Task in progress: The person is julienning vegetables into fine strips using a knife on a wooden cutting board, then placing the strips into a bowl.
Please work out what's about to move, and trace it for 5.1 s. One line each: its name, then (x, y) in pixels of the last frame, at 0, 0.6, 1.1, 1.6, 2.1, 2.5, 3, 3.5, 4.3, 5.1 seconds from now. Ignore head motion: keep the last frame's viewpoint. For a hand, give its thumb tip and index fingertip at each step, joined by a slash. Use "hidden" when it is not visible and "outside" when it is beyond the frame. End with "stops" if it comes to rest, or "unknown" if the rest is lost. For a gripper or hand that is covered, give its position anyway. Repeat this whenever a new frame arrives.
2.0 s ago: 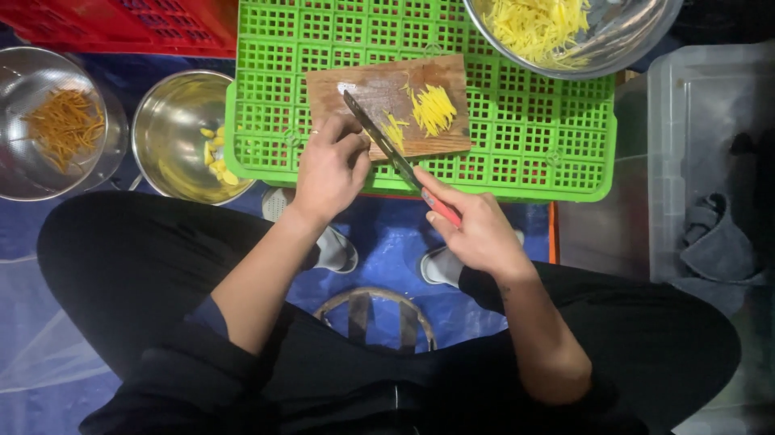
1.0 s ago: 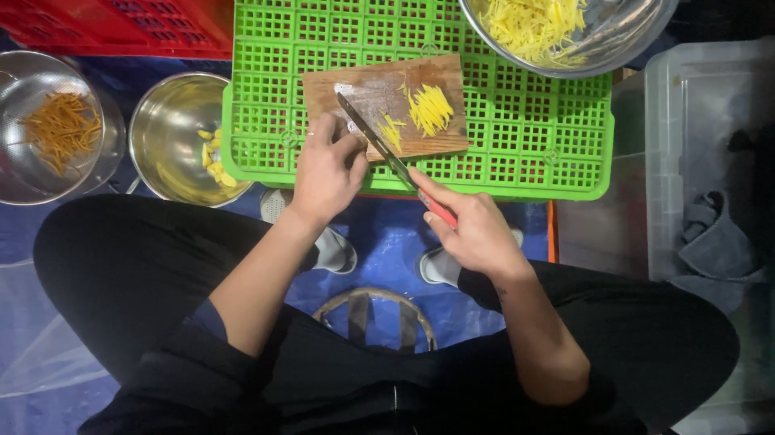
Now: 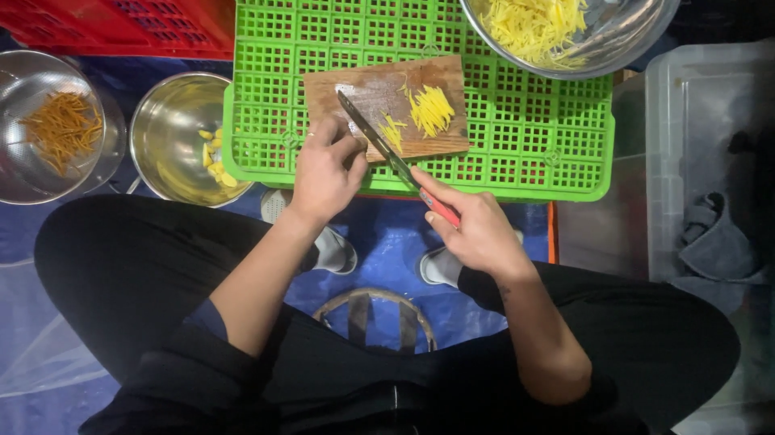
red-handled knife: (395, 160) (396, 157) (392, 167) (422, 139) outside outside (608, 66) (598, 46) (605, 26) (621, 81)
small wooden cutting board: (386, 110) (386, 110) (387, 115) (391, 97) outside outside (396, 104) (398, 117) (403, 110) (403, 110)
small pile of yellow ginger strips: (430, 110) (430, 110) (434, 108) (427, 90) outside hidden hidden hidden hidden hidden
thin yellow ginger slices: (371, 139) (392, 134) (394, 130) hidden hidden hidden hidden hidden hidden hidden
left hand: (360, 151)/(363, 150) (363, 151)/(364, 151) (352, 165)/(327, 72) (364, 165)/(350, 42) (442, 60)/outside (471, 42)/outside (369, 184)/(344, 67) (398, 151)/(408, 71) (607, 73)/(594, 17) (636, 72)/outside
right hand: (436, 222)/(414, 174) (432, 218)/(417, 173) (423, 224)/(407, 175) (463, 198)/(441, 149) (609, 74)/(617, 6) (610, 87)/(613, 23) (605, 101)/(627, 50) (583, 125)/(616, 65) (616, 125)/(606, 73) (616, 105)/(636, 70)

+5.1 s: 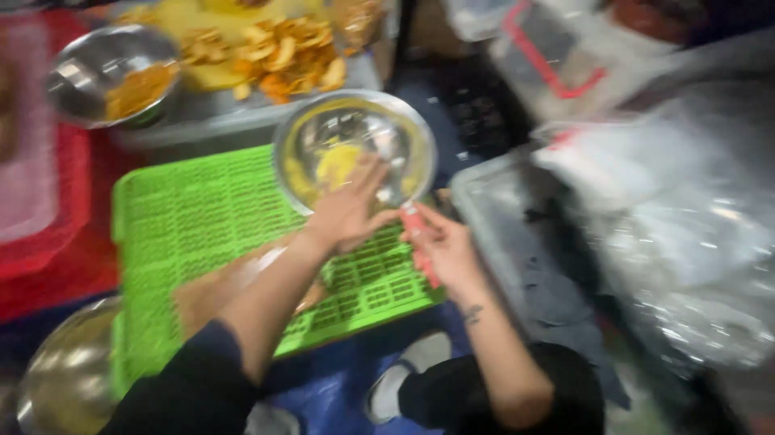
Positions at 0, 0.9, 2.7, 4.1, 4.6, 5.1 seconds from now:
red-handled knife: (408, 215) (404, 194) (447, 260) (438, 267) (393, 274) (314, 287)
left hand: (404, 213)/(387, 164) (412, 198)/(393, 163) (184, 310)/(184, 306) (135, 346)/(137, 342) (80, 369)/(73, 345) (140, 366)/(124, 365)
right hand: (410, 232)/(417, 204) (414, 235)/(420, 204) (473, 235)/(489, 255) (484, 248)/(480, 251) unknown

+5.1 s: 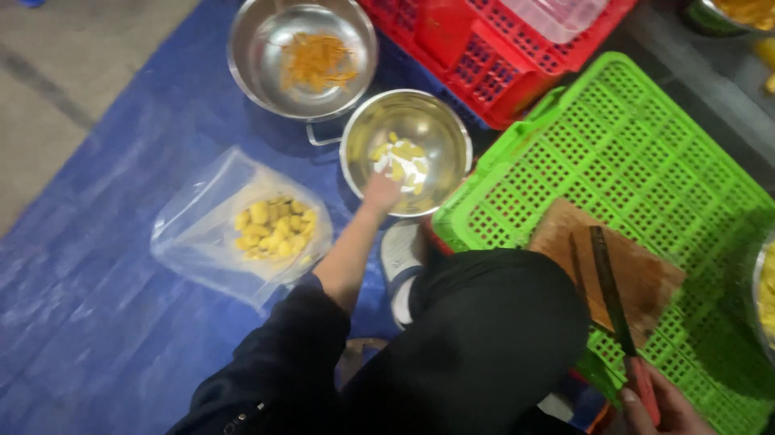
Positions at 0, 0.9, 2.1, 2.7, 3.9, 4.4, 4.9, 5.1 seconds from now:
red-handled knife: (621, 326) hidden (642, 336) (641, 341) (644, 335) (632, 339) stops
peeled yellow ginger chunk: hidden hidden (616, 272) (629, 292) (631, 290) (632, 282) (624, 284) (621, 285)
left hand: (411, 179)/(396, 160) (291, 243)/(289, 227) (619, 275)/(614, 264) (621, 301)/(636, 280) (627, 295)/(637, 279) (623, 293)/(625, 285) (614, 298)/(625, 282) (613, 294)/(619, 284)

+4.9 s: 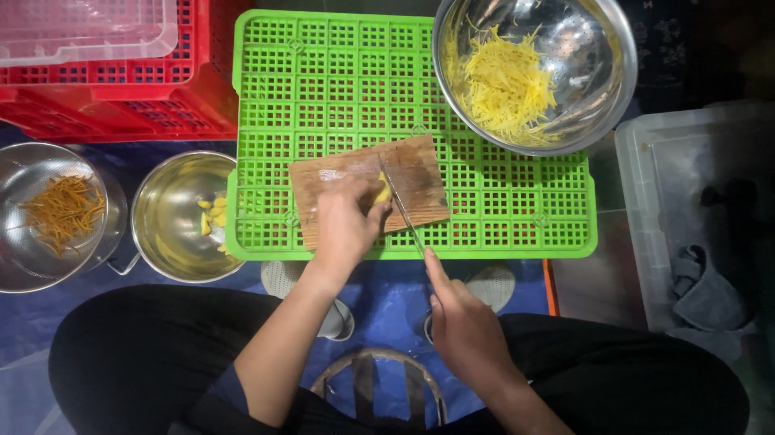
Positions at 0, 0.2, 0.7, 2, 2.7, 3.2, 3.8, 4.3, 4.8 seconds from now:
red-handled knife: (411, 227) (411, 229) (408, 232) (408, 219) (408, 228) (391, 214) (308, 258) (376, 232) (410, 226)
peeled yellow ginger chunk: (383, 190) (383, 191) (383, 182) (386, 183) (384, 183) (378, 190) (369, 200) (369, 200) (382, 196)
left hand: (390, 204)/(382, 187) (387, 202)/(383, 191) (386, 203)/(387, 200) (390, 205)/(386, 197) (390, 205)/(386, 194) (319, 193)/(308, 182) (244, 207)/(246, 208) (191, 202)/(164, 178) (392, 202)/(385, 184)
right hand: (435, 299)/(427, 250) (435, 301)/(427, 251) (439, 310)/(424, 252) (427, 289)/(419, 238) (427, 304)/(420, 249) (427, 280)/(405, 247) (372, 292)/(334, 289) (428, 292)/(401, 264) (433, 290)/(424, 238)

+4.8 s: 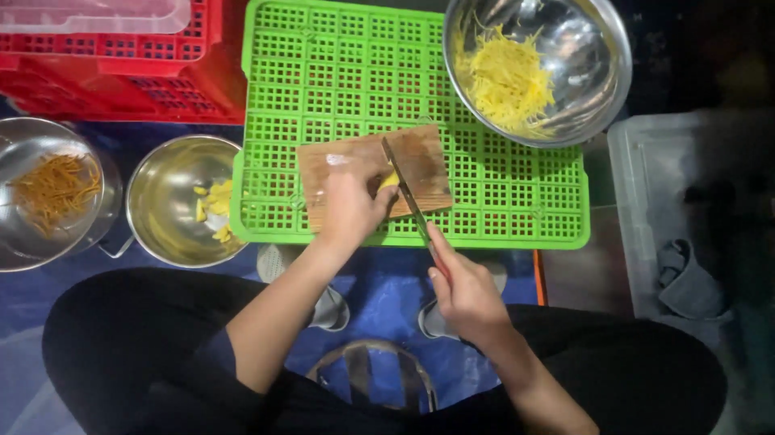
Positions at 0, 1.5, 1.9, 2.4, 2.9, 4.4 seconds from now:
red-handled knife: (415, 211) (408, 201) (406, 195) (405, 192) (406, 198) (405, 188)
right hand: (436, 274)/(429, 223) (421, 267)/(417, 222) (421, 258)/(413, 215) stops

